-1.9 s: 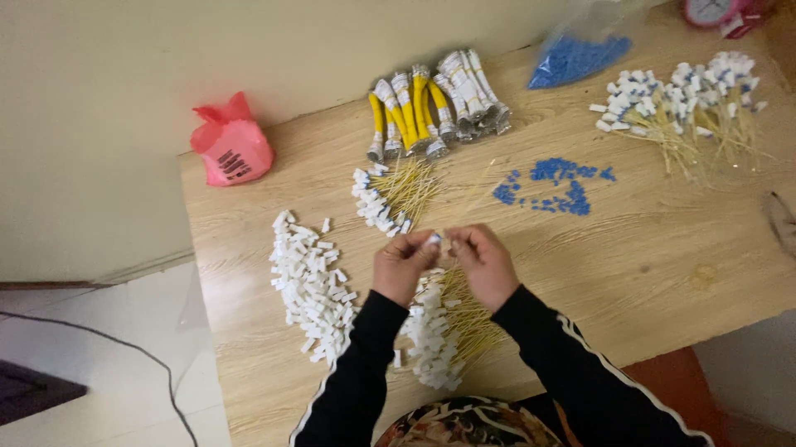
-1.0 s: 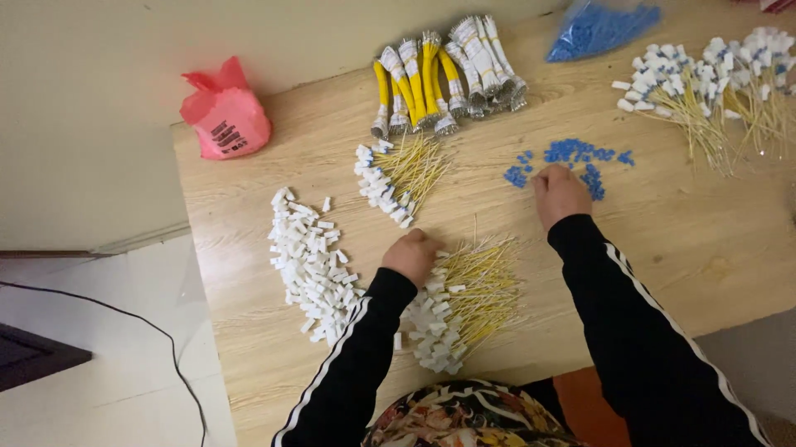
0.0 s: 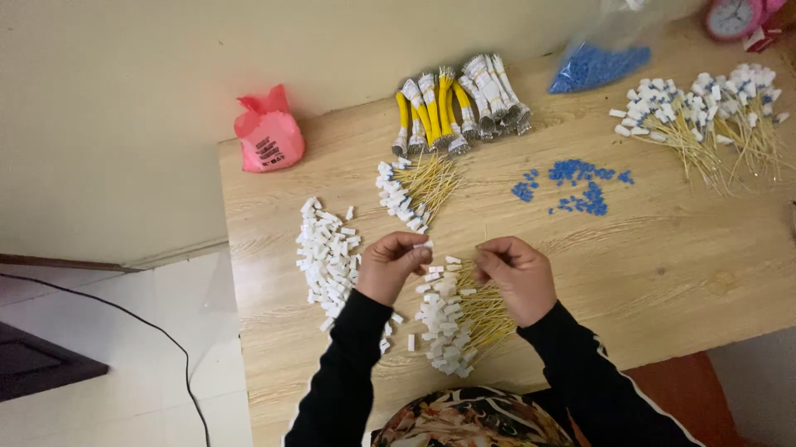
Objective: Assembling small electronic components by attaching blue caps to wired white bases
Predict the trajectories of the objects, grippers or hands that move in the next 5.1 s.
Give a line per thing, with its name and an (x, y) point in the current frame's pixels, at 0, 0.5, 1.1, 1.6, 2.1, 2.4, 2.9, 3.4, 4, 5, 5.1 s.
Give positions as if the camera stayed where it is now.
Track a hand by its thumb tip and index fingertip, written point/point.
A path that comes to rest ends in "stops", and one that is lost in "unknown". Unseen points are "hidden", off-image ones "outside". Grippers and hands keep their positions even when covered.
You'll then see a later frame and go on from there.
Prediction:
white base with yellow wires: (425, 245) (471, 243) (453, 234) (398, 220) hidden hidden hidden hidden hidden hidden hidden
white base with yellow wires: hidden hidden hidden (452, 257) (455, 262) (458, 267) (456, 263) (467, 249) (469, 241) (447, 213) (434, 199)
white base with yellow wires: hidden hidden hidden hidden hidden hidden hidden hidden (491, 158) (492, 134) (492, 134)
small blue cap: (479, 250) (470, 239) (453, 232) hidden hidden hidden hidden hidden hidden hidden hidden
small blue cap: hidden hidden hidden hidden hidden (518, 235) (506, 248) (482, 244) (475, 235) (447, 215) (437, 201)
left hand: (430, 253)/(425, 239) (471, 255)/(463, 243) (455, 240)/(448, 238) (409, 224)/(400, 209) (450, 266)/(453, 259) (452, 270)/(455, 265) (451, 263)/(460, 257) (459, 249)/(468, 242) (464, 250)/(462, 241) (445, 225)/(443, 221) (435, 206)/(432, 202)
right hand: (477, 255)/(481, 251) (475, 236)/(474, 237) (467, 233)/(455, 232) (544, 213)/(551, 211) (531, 227)/(534, 230) (516, 240)/(520, 236) (506, 250)/(509, 246) (477, 248)/(481, 239) (481, 239)/(481, 228) (458, 216)/(451, 204) (453, 199)/(451, 193)

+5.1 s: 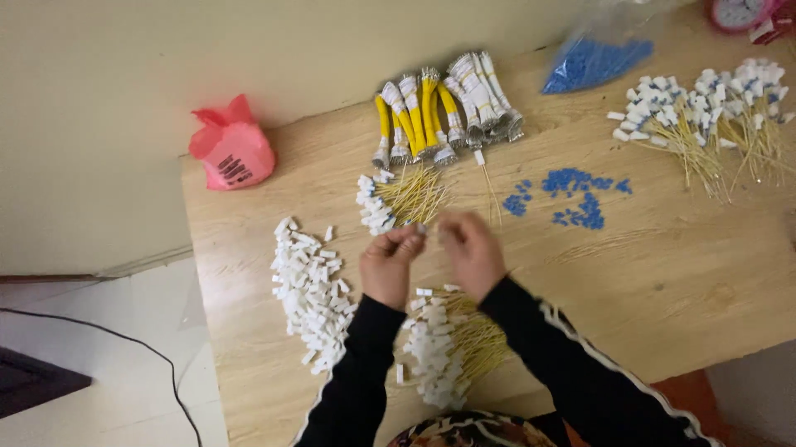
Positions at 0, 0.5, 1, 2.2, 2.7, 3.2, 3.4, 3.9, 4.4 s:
white base with yellow wires: (419, 231) (377, 213) hidden hidden hidden hidden hidden hidden hidden
white base with yellow wires: (480, 159) (475, 162) (482, 169) (407, 281) (441, 296) (441, 303) (443, 298) (434, 259) hidden
small blue cap: hidden hidden hidden hidden (450, 286) (446, 286) (447, 280) (439, 251) hidden
left hand: (421, 234)/(417, 229) (379, 222)/(377, 206) (414, 247)/(402, 225) (412, 290)/(406, 272) (438, 293)/(437, 271) (440, 300)/(439, 277) (439, 293)/(441, 275) (432, 264)/(430, 250) (396, 259)/(383, 243)
right hand: (441, 231)/(438, 224) (491, 182)/(496, 180) (491, 201)/(495, 209) (518, 222)/(521, 223) (449, 292)/(451, 281) (447, 288)/(448, 278) (455, 289)/(450, 278) (459, 267)/(447, 249) (520, 212)/(522, 206)

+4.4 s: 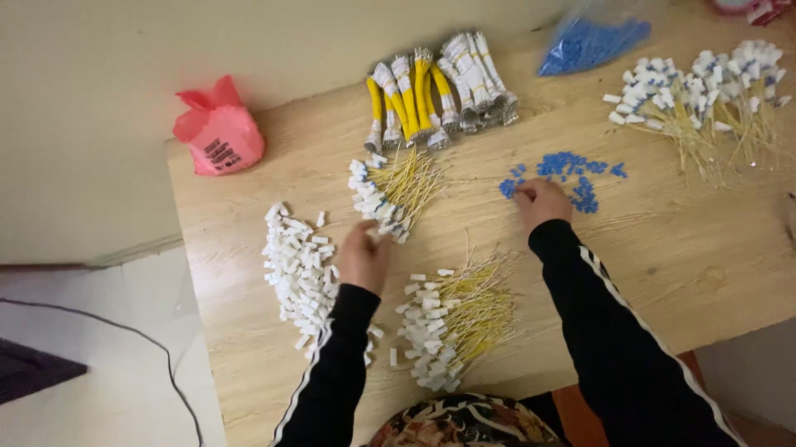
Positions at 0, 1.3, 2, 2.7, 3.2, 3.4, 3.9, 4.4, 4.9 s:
white base with yellow wires: (445, 273) (457, 273) (446, 254) (449, 265) (445, 253) (438, 248) (377, 206) hidden hidden
white base with yellow wires: hidden hidden hidden hidden hidden hidden (423, 272) (423, 273) (442, 263)
small blue cap: (517, 187) (499, 250) (489, 255) (454, 259) (449, 248) hidden hidden hidden hidden
left hand: (392, 242)/(379, 227) (461, 284)/(466, 271) (447, 264)/(442, 234) (440, 264)/(453, 247) (436, 257)/(446, 242) (430, 250)/(443, 237) (382, 217)/(373, 200) (427, 280)/(419, 268) (443, 271)/(435, 257)
right hand: (517, 196)/(519, 190) (501, 257)/(495, 241) (494, 260)/(486, 246) (461, 259)/(458, 249) (461, 263)/(448, 242) (455, 258)/(440, 237) (507, 205)/(517, 203) (509, 217)/(509, 229) (455, 266)/(457, 257)

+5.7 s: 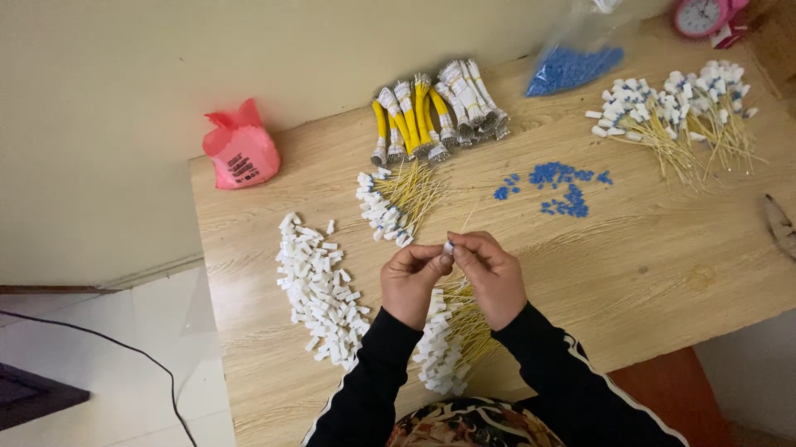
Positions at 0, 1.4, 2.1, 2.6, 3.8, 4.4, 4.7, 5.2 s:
white base with yellow wires: hidden (410, 291) (410, 259) (432, 246) (434, 244) (388, 226) hidden hidden
small blue cap: hidden hidden (515, 192) (449, 240) (436, 240) hidden hidden hidden
left hand: (450, 258)/(443, 251) (406, 294)/(413, 280) (414, 268)/(411, 255) (426, 251)/(437, 248) (436, 249)/(443, 236) (394, 236)/(386, 220) (408, 279)/(409, 269) (414, 299)/(413, 290)
right hand: (457, 246)/(452, 237) (511, 190)/(516, 185) (518, 204)/(522, 188) (455, 244)/(452, 238) (442, 251)/(433, 235) (514, 191)/(519, 182) (507, 181)/(508, 179) (492, 220)/(493, 223)

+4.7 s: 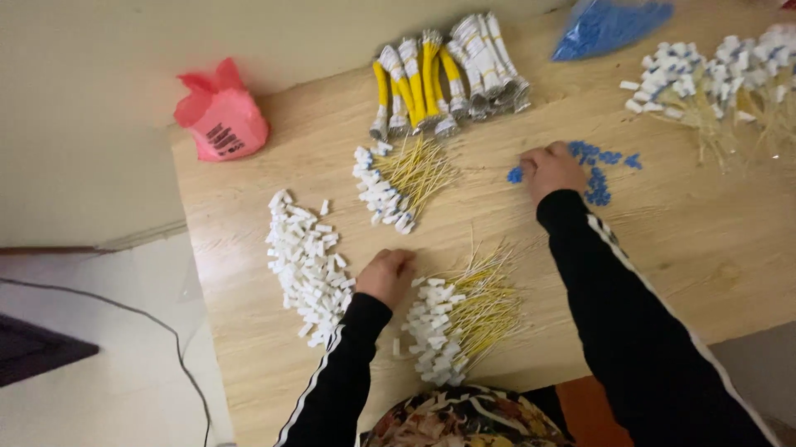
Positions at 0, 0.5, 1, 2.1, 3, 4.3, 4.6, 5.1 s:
white base with yellow wires: (418, 282) (417, 282) (402, 259) (437, 254) (442, 249) (425, 223) (375, 170) hidden
small blue cap: hidden hidden (483, 248) (469, 259) (449, 242) (427, 217) hidden hidden
left hand: (411, 267)/(412, 256) (415, 287)/(415, 277) (405, 259)/(405, 248) (428, 256)/(433, 241) (435, 252)/(436, 233) (423, 227)/(426, 212) (368, 176)/(373, 166) (416, 256)/(411, 250)
right hand: (525, 162)/(526, 159) (507, 214)/(507, 216) (487, 255)/(484, 243) (476, 263)/(467, 250) (455, 249)/(449, 237) (437, 242)/(431, 211) (529, 191)/(535, 181) (533, 178)/(537, 173)

